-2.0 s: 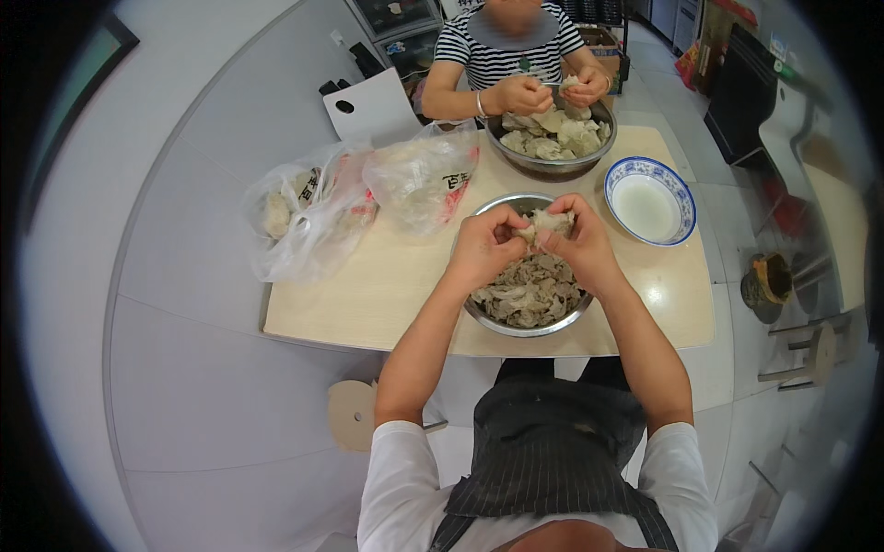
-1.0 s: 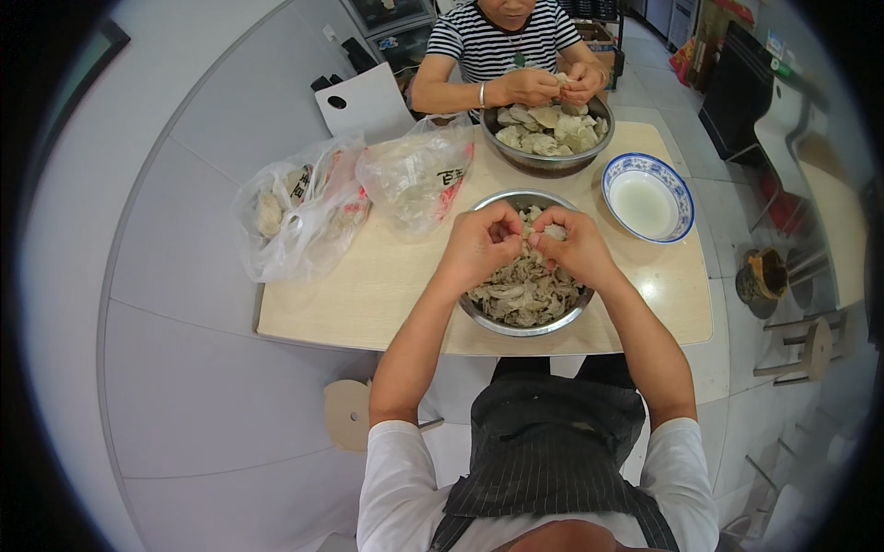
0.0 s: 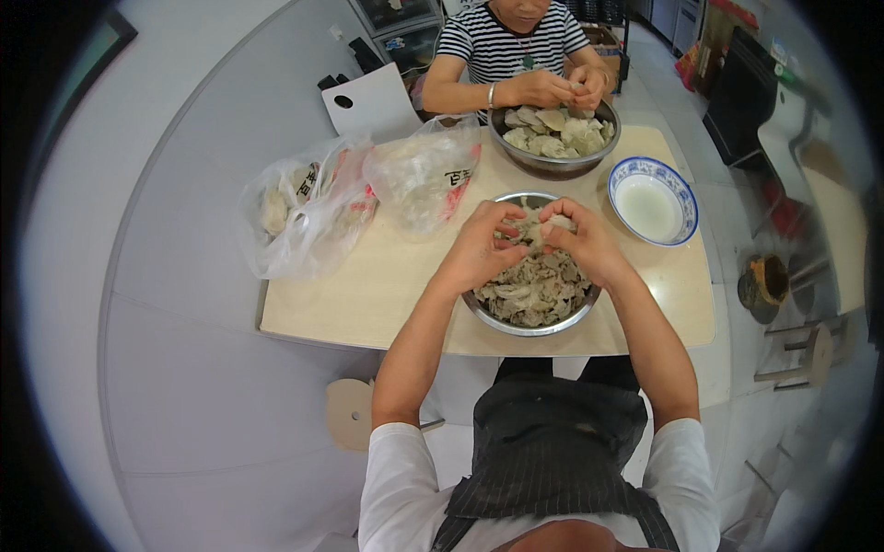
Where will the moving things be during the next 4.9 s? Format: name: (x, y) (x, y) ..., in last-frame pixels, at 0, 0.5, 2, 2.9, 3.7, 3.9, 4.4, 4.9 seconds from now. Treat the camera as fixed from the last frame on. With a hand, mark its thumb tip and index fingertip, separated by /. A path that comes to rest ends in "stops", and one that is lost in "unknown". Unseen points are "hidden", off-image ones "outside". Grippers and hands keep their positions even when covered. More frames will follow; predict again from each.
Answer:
beige gluten piece: (548, 229) (546, 227) (543, 240) (544, 242) (539, 249) (536, 239) (539, 237) (538, 232)
left hand: (518, 240)/(519, 221) (516, 235)/(516, 229) (526, 243)/(516, 239) (509, 229)/(503, 221) (519, 249)/(523, 232) (525, 243)/(523, 222) (526, 237)/(523, 227) (524, 236)/(523, 213)
right hand: (544, 232)/(547, 223) (550, 232)/(552, 221) (536, 251)/(541, 233) (537, 249)/(542, 233) (537, 238)/(541, 235) stops

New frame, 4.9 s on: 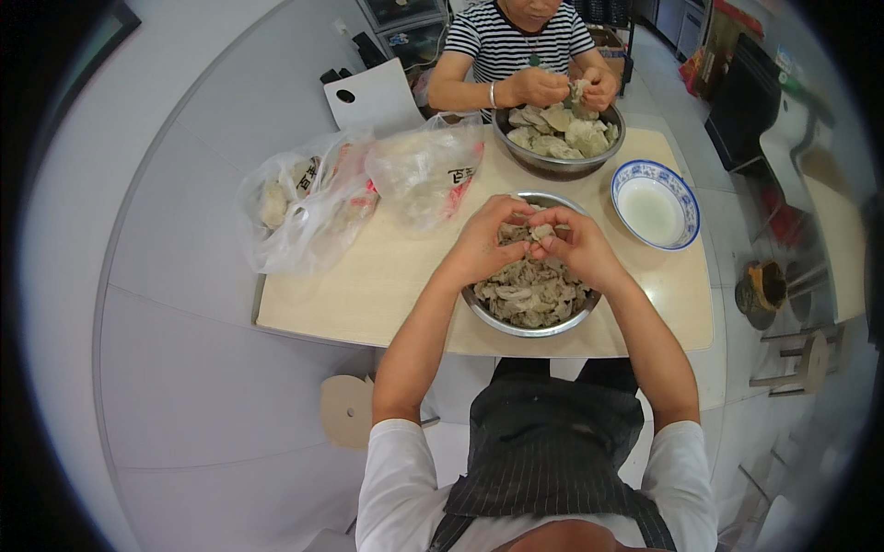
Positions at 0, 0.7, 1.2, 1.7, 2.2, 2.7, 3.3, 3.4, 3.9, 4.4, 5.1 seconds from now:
beige gluten piece: hidden hidden hidden hidden hidden (531, 251) (549, 243) (553, 244) (548, 239) (548, 239) (536, 236)
pile of torn gluten bits: (530, 288) (530, 288) (530, 288) (530, 288) (536, 269) (536, 289) stops
left hand: (526, 238)/(525, 215) (523, 244)/(523, 238) (531, 248)/(531, 236) (522, 211)/(517, 205) (514, 302)/(520, 281) (516, 251)/(515, 246) (533, 253)/(532, 237) (534, 249)/(531, 240) (526, 240)/(525, 230) (512, 238)/(508, 220) (519, 242)/(519, 231)
right hand: (540, 234)/(540, 228) (534, 245)/(536, 239) (539, 229)/(540, 226) (548, 216)/(547, 207) (556, 254)/(546, 235) (541, 257)/(536, 230) (547, 247)/(549, 231) (542, 248)/(543, 236) (542, 235)/(539, 230) (543, 241)/(541, 227) (539, 244)/(540, 235)

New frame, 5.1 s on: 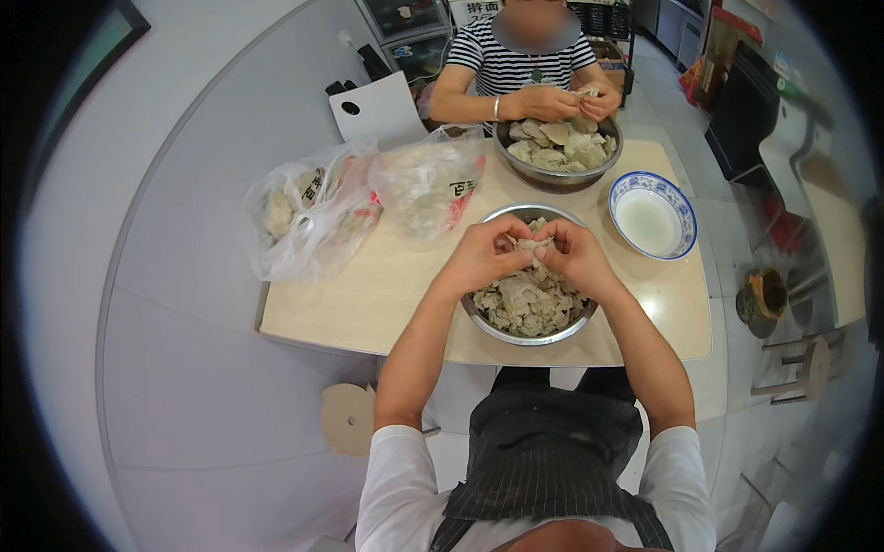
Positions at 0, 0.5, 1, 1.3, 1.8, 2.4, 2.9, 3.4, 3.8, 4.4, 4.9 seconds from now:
beige gluten piece: (535, 246) (536, 245) (553, 243) (534, 243) (542, 249) (547, 251) (550, 247) (534, 252) (529, 245) (529, 246) hidden
left hand: (518, 252)/(518, 240) (532, 243)/(527, 240) (517, 248)/(514, 232) (529, 251)/(527, 223) (511, 243)/(508, 233) (508, 241)/(505, 229) (503, 236)/(500, 231) (523, 249)/(518, 245) (531, 255)/(526, 244) (530, 253)/(527, 238) (499, 259)/(509, 241)
right hand: (538, 254)/(539, 245) (536, 244)/(538, 234) (540, 248)/(539, 238) (537, 258)/(534, 223) (535, 254)/(540, 241) (541, 242)/(542, 238) (539, 247)/(541, 242) (531, 255)/(532, 248) (532, 246)/(532, 239) (533, 247)/(532, 240) (533, 282)/(524, 261)

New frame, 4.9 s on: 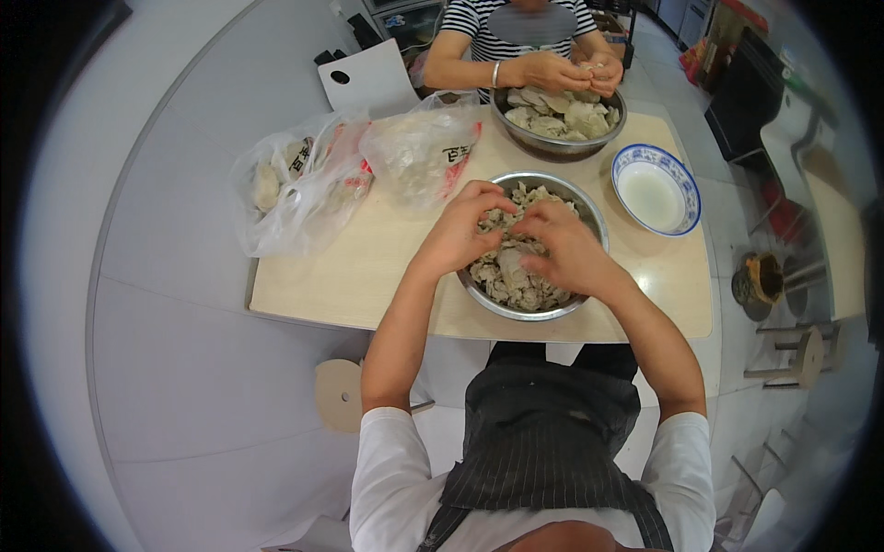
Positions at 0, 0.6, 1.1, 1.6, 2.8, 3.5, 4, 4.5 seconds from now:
beige gluten piece: (515, 264) (534, 236) (559, 226) (546, 228) (542, 232) (549, 226) stops
left hand: (497, 228)/(508, 210) (520, 248)/(519, 238) (497, 209)/(495, 199) (524, 221)/(516, 217) (515, 233)/(516, 221) (506, 219)/(503, 215) (517, 223)/(513, 217) (511, 228)/(510, 216)
right hand: (533, 253)/(524, 231) (529, 244)/(534, 222) (542, 228)/(549, 215) (543, 232)/(549, 213) (534, 245)/(540, 219) (538, 232)/(542, 216) (534, 244)/(541, 219) (537, 241)/(542, 220)

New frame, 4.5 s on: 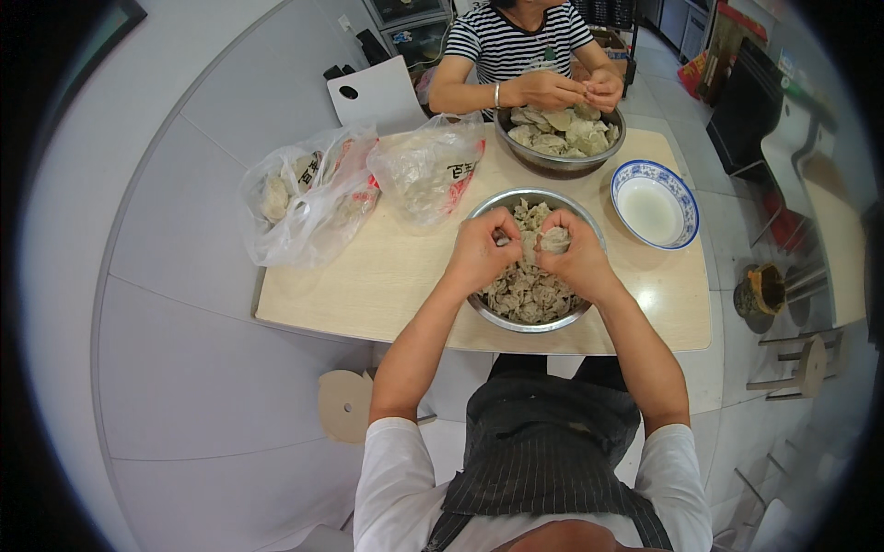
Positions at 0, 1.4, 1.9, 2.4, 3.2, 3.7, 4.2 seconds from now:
left hand: (513, 244)/(512, 233) (518, 253)/(509, 246) (529, 255)/(522, 255) (531, 255)/(525, 245) (519, 239)/(518, 229) (509, 235)/(505, 228) (540, 252)/(522, 248)
right hand: (537, 257)/(542, 236) (551, 229)/(555, 215) (548, 224)/(545, 219) (537, 254)/(535, 237) (548, 248)/(553, 232) (539, 250)/(539, 239) (543, 237)/(549, 238)

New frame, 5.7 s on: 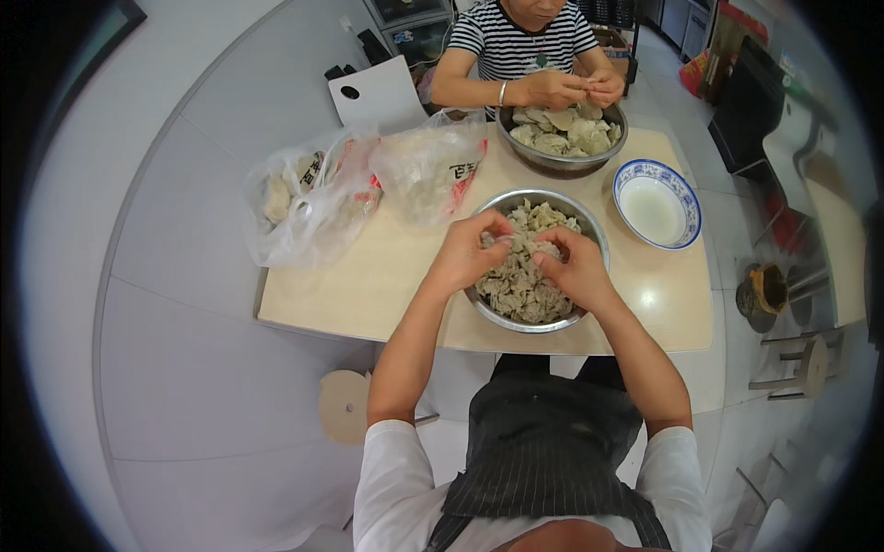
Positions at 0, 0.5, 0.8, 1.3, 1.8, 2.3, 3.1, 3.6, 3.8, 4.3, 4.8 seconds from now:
beige gluten piece: (535, 247) (540, 246) (539, 250) (535, 249) (532, 245) (538, 250) (557, 249) hidden hidden hidden hidden
left hand: (503, 244)/(502, 236) (543, 254)/(529, 239) (529, 252)/(525, 248) (537, 257)/(531, 245) (524, 247)/(518, 237) (521, 251)/(519, 239) (504, 242)/(500, 237) (506, 279)/(515, 256) (510, 267)/(510, 237) (519, 278)/(522, 235) (522, 240)/(517, 212)
right hand: (533, 260)/(540, 247) (540, 258)/(543, 236) (537, 266)/(541, 244) (541, 259)/(544, 246) (541, 253)/(546, 243) (540, 252)/(545, 244) (545, 248)/(548, 244) (556, 276)/(547, 254) (562, 271)/(556, 238) (555, 274)/(536, 236) (544, 273)/(532, 227)

